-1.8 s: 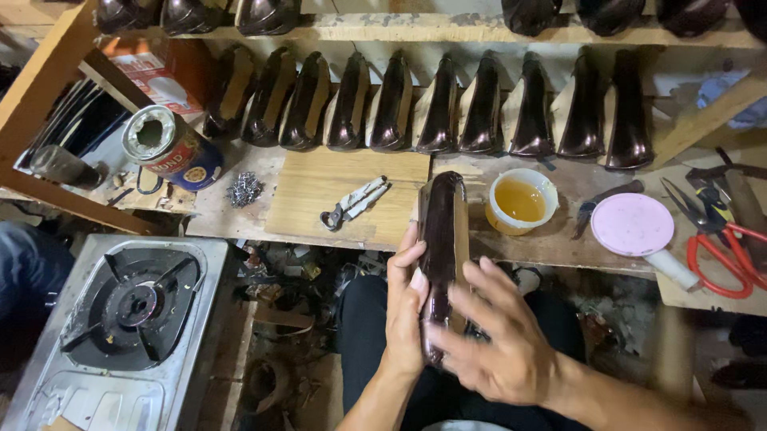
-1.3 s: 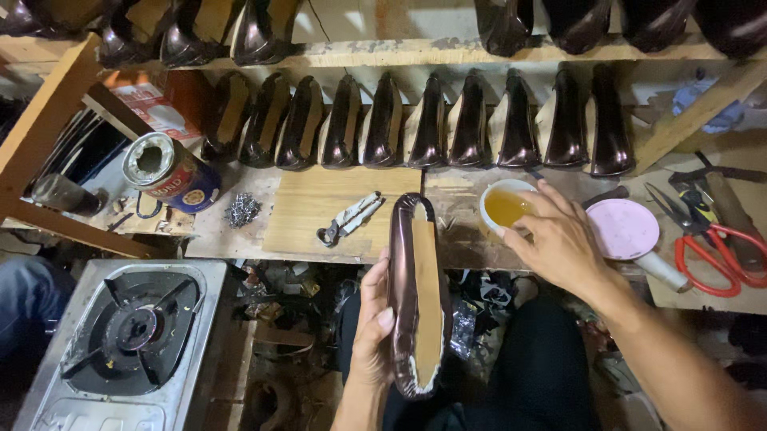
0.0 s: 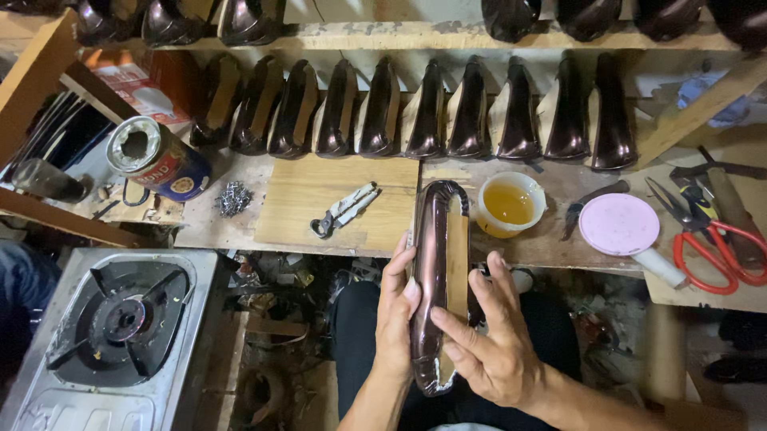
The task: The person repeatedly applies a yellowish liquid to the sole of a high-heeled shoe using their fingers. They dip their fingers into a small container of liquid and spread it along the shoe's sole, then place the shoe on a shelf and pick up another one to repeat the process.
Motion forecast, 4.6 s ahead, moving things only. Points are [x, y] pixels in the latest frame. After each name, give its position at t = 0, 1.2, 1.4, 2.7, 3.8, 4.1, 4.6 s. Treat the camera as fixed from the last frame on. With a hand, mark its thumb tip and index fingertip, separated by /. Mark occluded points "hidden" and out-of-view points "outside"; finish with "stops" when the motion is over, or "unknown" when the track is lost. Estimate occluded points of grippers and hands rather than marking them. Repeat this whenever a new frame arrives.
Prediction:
glossy dark brown shoe on a last: [440, 285] [430, 319] [419, 325] hidden [425, 329] [423, 326] [401, 324]
left hand: [411, 287]/[418, 248] [398, 315]/[417, 283] [382, 324]/[403, 288] unknown
right hand: [448, 345]/[434, 315] [500, 249]/[493, 230] [499, 230]/[511, 222] [463, 283]/[457, 252] [466, 282]/[460, 250] [460, 299]/[450, 272] [487, 240]/[500, 209]

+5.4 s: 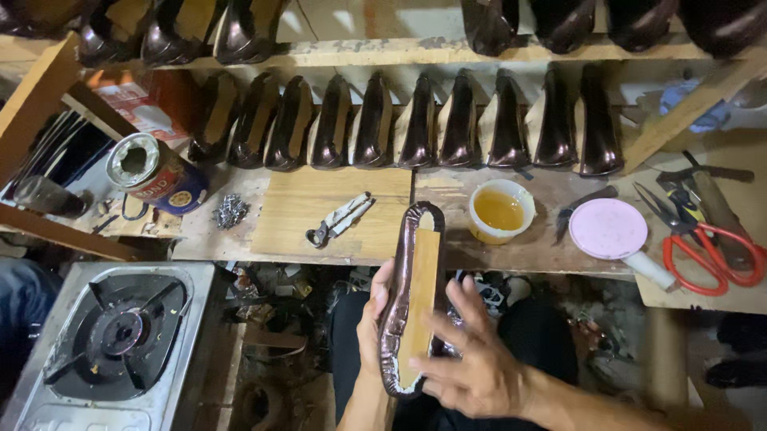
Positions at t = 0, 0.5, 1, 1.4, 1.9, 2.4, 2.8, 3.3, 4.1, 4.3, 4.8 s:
glossy dark brown shoe on a last: [412, 299] [411, 292] [414, 286] [408, 272] [419, 280] [349, 215] [324, 15] outside outside stops
left hand: [379, 292]/[398, 260] [383, 280]/[395, 253] [382, 278]/[394, 250] [383, 280]/[355, 243] [292, 279]/[351, 266] [297, 296]/[320, 262] [285, 115]/[307, 102] [286, 36]/[308, 45] [357, 127]/[369, 133] [395, 153]/[403, 164] [399, 179]/[398, 182]
right hand: [428, 388]/[413, 363] [425, 392]/[410, 359] [435, 362]/[429, 322] [482, 337]/[465, 281] [512, 284]/[519, 208] [442, 241]/[436, 205] [416, 231]/[418, 209] [418, 233]/[418, 216] [418, 230]/[418, 212] [423, 226]/[423, 208] [422, 226]/[428, 200]

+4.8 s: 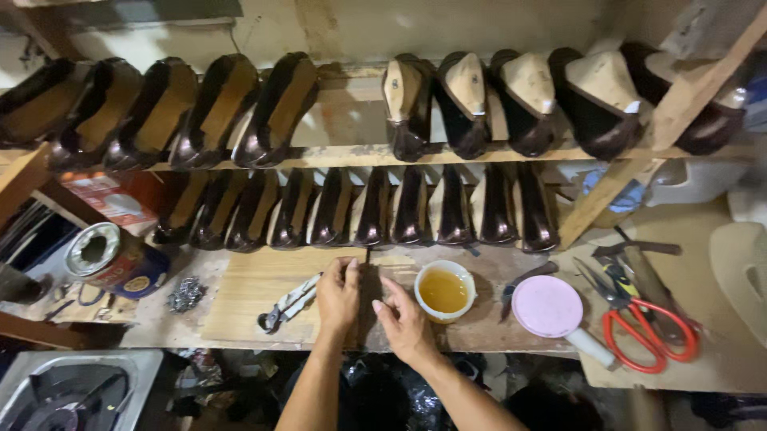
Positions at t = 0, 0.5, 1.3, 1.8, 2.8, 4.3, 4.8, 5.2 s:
glossy dark brown shoe on a last: [407, 105] [407, 105] [407, 105] [407, 105] [363, 234] [393, 371] [402, 393] [403, 398]
left hand: [354, 259]/[355, 261] [359, 260]/[357, 262] [363, 278]/[365, 278] [360, 269]/[365, 270] [338, 263]/[355, 222] [357, 370]/[385, 329] [373, 395]/[392, 348] [380, 410]/[394, 361]
right hand: [376, 304]/[383, 278] [379, 309]/[385, 282] [382, 320]/[390, 293] [380, 313]/[390, 284] [378, 318]/[376, 304] [408, 420]/[396, 371] [415, 382]/[401, 366] [431, 364]/[421, 343]

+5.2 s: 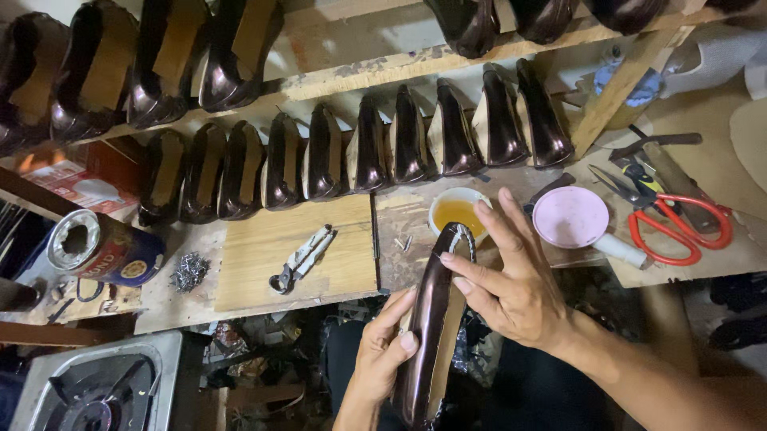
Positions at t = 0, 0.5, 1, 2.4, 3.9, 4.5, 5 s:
glossy dark brown shoe on a last: [434, 326] [432, 327] [412, 312] [423, 283] [408, 290] [409, 293] [383, 290]
left hand: [413, 339]/[418, 292] [409, 332]/[413, 289] [378, 311]/[395, 276] [395, 290]/[397, 253] [367, 280]/[390, 251] [381, 289]/[386, 259] [357, 301]/[346, 266]
right hand: [460, 283]/[446, 263] [446, 308]/[433, 292] [442, 332]/[434, 314] [441, 388]/[412, 362] [423, 395]/[402, 375] [429, 414]/[408, 390] [437, 305]/[431, 287]

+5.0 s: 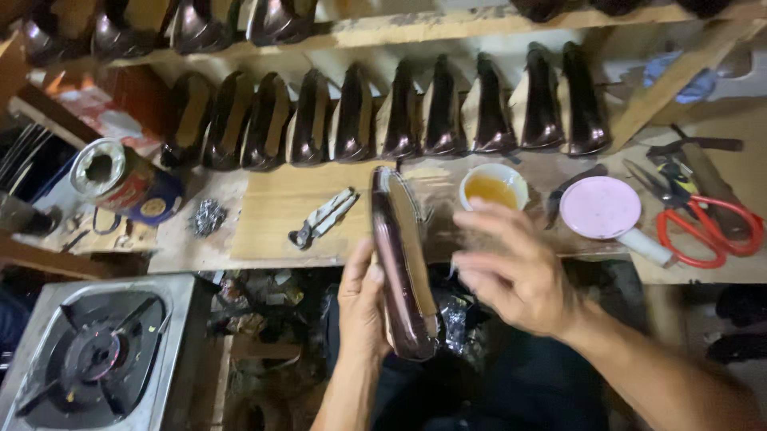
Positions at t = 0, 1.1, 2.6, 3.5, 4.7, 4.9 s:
glossy dark brown shoe on a last: [401, 263] [460, 328] [453, 335] [405, 298] [432, 268] [431, 267]
left hand: [379, 268]/[368, 235] [440, 333]/[448, 262] [446, 354]/[444, 276] [340, 281]/[402, 253] [402, 263]/[410, 226] [402, 259]/[409, 224]
right hand: [463, 280]/[458, 263] [473, 303]/[458, 270] [484, 295]/[469, 278] [523, 252]/[497, 200] [442, 352]/[420, 324] [439, 352]/[419, 325]

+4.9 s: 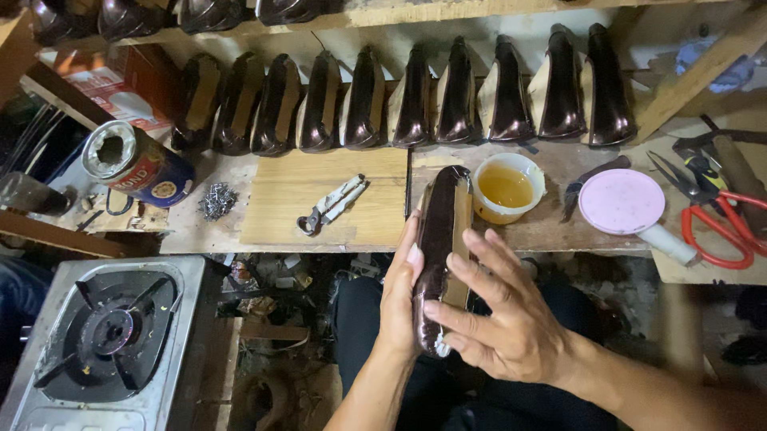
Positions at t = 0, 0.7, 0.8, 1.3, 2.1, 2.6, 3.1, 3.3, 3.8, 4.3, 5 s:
glossy dark brown shoe on a last: [442, 260] [440, 270] [437, 270] [433, 267] [417, 277] [424, 300] [450, 304] [452, 293] [437, 275] [428, 274] [439, 292]
left hand: [413, 252]/[421, 214] [405, 248]/[442, 224] [403, 247]/[440, 221] [411, 264]/[405, 217] [387, 281]/[383, 233] [391, 287]/[401, 248] [419, 294]/[432, 249] [421, 287]/[428, 242] [413, 270]/[409, 229] [410, 270]/[404, 232] [418, 295]/[415, 248]
right hand: [447, 347]/[428, 319] [441, 370]/[419, 350] [444, 374]/[428, 357] [452, 366]/[430, 343] [484, 224]/[492, 197] [510, 224]/[507, 231] [481, 294]/[462, 265] [472, 312]/[455, 283] [454, 336]/[439, 308] [444, 363]/[428, 342] [460, 332]/[445, 310]

